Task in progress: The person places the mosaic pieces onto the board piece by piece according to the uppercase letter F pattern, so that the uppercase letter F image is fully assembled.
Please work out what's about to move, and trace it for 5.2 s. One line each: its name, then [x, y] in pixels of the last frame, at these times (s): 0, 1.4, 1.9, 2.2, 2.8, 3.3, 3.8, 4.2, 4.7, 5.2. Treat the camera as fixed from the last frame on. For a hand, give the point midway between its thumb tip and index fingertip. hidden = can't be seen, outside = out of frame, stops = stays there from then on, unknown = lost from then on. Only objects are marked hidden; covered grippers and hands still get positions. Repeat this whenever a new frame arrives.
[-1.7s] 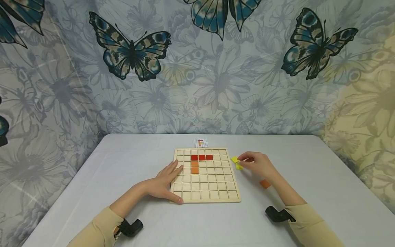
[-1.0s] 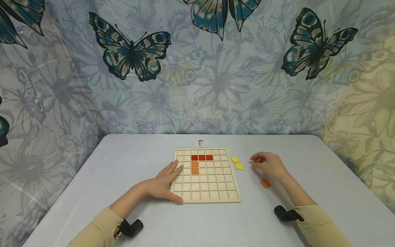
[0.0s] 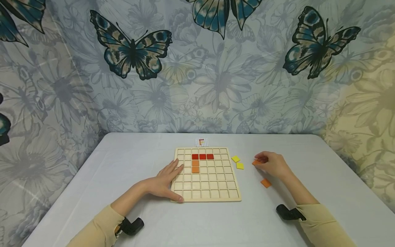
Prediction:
orange square tile: [256, 163] [218, 169] [206, 174] [201, 177] [196, 177] stops
right hand: [261, 163] [221, 170] [209, 175] [205, 177] [200, 177] [199, 177] [205, 175] [222, 174] [238, 175] [257, 179]

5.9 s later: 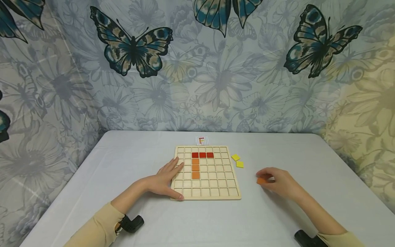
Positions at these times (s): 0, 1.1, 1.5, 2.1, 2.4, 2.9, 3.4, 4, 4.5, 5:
orange square tile: [262, 181] [244, 181] [233, 181] [218, 181] [212, 182] [202, 183] [197, 184] stops
right hand: [265, 181] [249, 179] [237, 180] [223, 182] [217, 183] [207, 185] [202, 185] [206, 180] [229, 164] [241, 156]

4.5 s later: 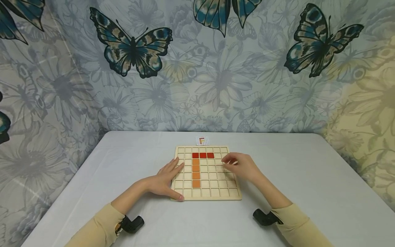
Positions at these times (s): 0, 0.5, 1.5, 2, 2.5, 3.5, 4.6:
yellow square tile: [236, 158] [236, 158] [236, 157] [235, 156] [229, 157] [210, 165] [204, 168]
right hand: [229, 164] [241, 156] [243, 157] [242, 156] [235, 156] [215, 166] [211, 166]

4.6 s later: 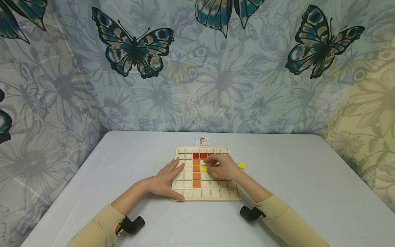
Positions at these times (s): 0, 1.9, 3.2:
yellow square tile: [243, 165] [242, 165] [218, 166]
right hand: [212, 167] [247, 165] [224, 166]

